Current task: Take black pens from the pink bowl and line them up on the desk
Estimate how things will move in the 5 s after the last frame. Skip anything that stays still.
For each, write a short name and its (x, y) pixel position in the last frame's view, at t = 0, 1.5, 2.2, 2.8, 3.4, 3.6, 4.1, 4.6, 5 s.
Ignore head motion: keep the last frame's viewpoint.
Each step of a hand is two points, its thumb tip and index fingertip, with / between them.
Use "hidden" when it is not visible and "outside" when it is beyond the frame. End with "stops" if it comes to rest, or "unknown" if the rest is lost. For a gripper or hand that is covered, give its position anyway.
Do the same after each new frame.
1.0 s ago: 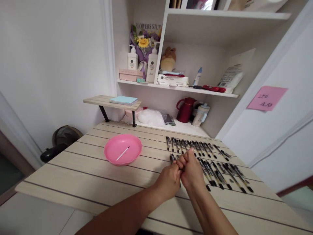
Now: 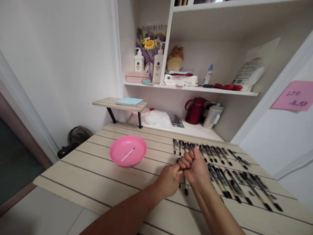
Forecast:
black pen: (180, 170) (178, 182) (167, 165) (166, 162) (165, 160) (165, 160) (169, 158) stops
black pen cap: hidden (203, 163) (193, 143) (181, 142) (172, 141) stops
left hand: (182, 173)/(183, 178) (186, 172)/(186, 184) (168, 156)/(171, 160) (166, 154)/(170, 157) (166, 152)/(169, 156) (167, 153)/(170, 156) (171, 156)/(172, 160) stops
right hand: (197, 146)/(194, 160) (215, 149)/(214, 151) (193, 143)/(198, 140) (169, 137)/(169, 137) (170, 134)/(169, 135) (171, 136)/(170, 142) (172, 146)/(173, 152) (174, 148)/(171, 150) (176, 148)/(173, 151)

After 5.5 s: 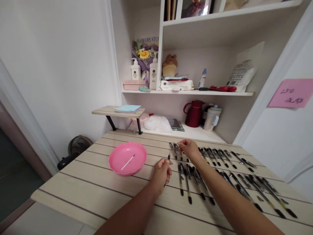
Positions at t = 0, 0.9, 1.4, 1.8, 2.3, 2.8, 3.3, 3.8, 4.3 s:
black pen: (168, 164) (163, 166) (165, 154) (168, 151) (169, 150) (170, 149) stops
left hand: (170, 161)/(171, 165) (166, 159)/(166, 161) (166, 153)/(165, 150) (170, 149)/(168, 147) (171, 148)/(170, 146) (172, 147)/(171, 147) (169, 152)/(171, 151) (150, 170)/(154, 164) (132, 172)/(135, 169)
right hand: (178, 143)/(178, 146) (184, 153)/(186, 158) (192, 173)/(197, 180) (191, 174)/(195, 181) (191, 175)/(194, 181) (189, 176)/(193, 182) (194, 172)/(196, 180) (207, 194)/(206, 200) (242, 203)/(243, 211)

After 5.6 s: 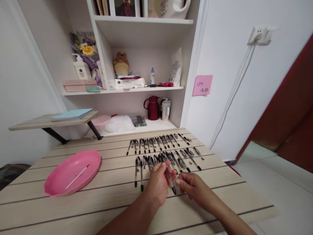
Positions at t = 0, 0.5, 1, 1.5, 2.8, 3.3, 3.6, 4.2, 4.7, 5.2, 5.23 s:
black pen: (169, 175) (171, 187) (171, 175) (171, 174) (171, 175) (171, 176) (171, 176) (167, 186) stops
black pen cap: (197, 151) (197, 151) (197, 151) (197, 151) (197, 151) (197, 151) (197, 151) (197, 151) (197, 151) (193, 147) (189, 144)
left hand: (165, 162)/(169, 163) (174, 171)/(180, 174) (172, 171)/(178, 174) (172, 170)/(177, 175) (172, 173)/(176, 182) (172, 174)/(176, 180) (172, 172)/(174, 179) (168, 171)/(174, 177) (166, 170)/(171, 176) stops
right hand: (179, 176)/(185, 184) (202, 157)/(203, 160) (176, 153)/(176, 152) (174, 159)/(174, 157) (173, 166)/(171, 162) (173, 166)/(173, 166) (173, 165)/(170, 162) (173, 160)/(166, 160) (173, 154)/(169, 154) (190, 147)/(193, 148) (187, 145)/(191, 147)

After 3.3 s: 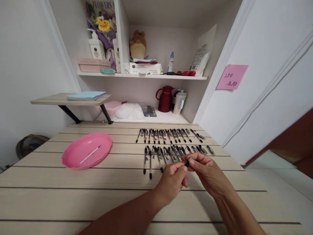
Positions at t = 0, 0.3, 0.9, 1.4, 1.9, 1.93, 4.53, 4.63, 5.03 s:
black pen: (183, 170) (184, 170) (180, 179) (178, 177) (178, 177) (178, 177) (94, 150) (93, 152) (93, 153)
black pen cap: (210, 150) (210, 150) (210, 150) (210, 150) (208, 144) (204, 140) (102, 140) (101, 143) (100, 144)
left hand: (187, 168)/(190, 175) (187, 166)/(188, 173) (182, 164)/(188, 172) (180, 163)/(186, 170) (179, 164)/(185, 169) (179, 164)/(186, 169) (102, 144)/(97, 148) (100, 145)/(96, 148) (120, 147)/(124, 144)
right hand: (189, 161)/(188, 160) (189, 160)/(185, 156) (189, 155)/(181, 153) (190, 148)/(183, 147) (204, 144)/(208, 146) (201, 141)/(206, 144) unknown

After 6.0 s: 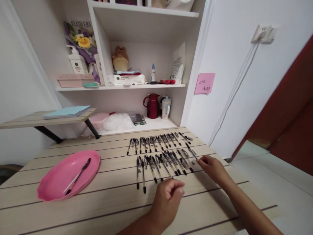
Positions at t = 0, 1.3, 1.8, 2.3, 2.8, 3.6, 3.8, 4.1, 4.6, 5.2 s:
black pen: (192, 152) (167, 173) (169, 176) (170, 176) (171, 180) stops
left hand: (182, 188)/(184, 185) (167, 172)/(171, 170) (170, 174)/(175, 172) (171, 176)/(176, 175) (175, 179)/(179, 176) stops
right hand: (196, 163)/(200, 169) (193, 154)/(196, 156) (190, 151)/(191, 153) (180, 156)/(178, 150) (181, 163)/(177, 153) (181, 164)/(178, 156) (182, 163)/(177, 160) (179, 166)/(179, 167) (180, 166)/(178, 163) (189, 156)/(185, 152)

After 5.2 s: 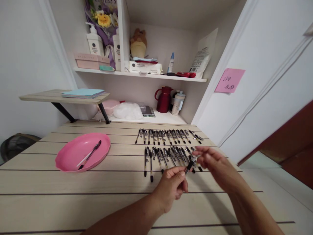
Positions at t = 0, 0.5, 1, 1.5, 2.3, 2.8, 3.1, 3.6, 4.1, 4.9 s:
black pen: (185, 173) (184, 171) (183, 171) (182, 170) (176, 163) (113, 129) (102, 140) (84, 156) stops
black pen cap: (203, 148) (204, 147) (197, 146) (189, 155) (179, 149) (122, 120) (111, 130) (92, 146) stops
left hand: (186, 172)/(190, 170) (184, 170)/(188, 169) (183, 170)/(187, 169) (182, 169)/(184, 170) (176, 161)/(180, 160) (113, 136)/(115, 132) unknown
right hand: (205, 153)/(199, 148) (204, 148)/(203, 146) (198, 146)/(198, 144) (187, 158)/(190, 159) (197, 159)/(194, 156) unknown

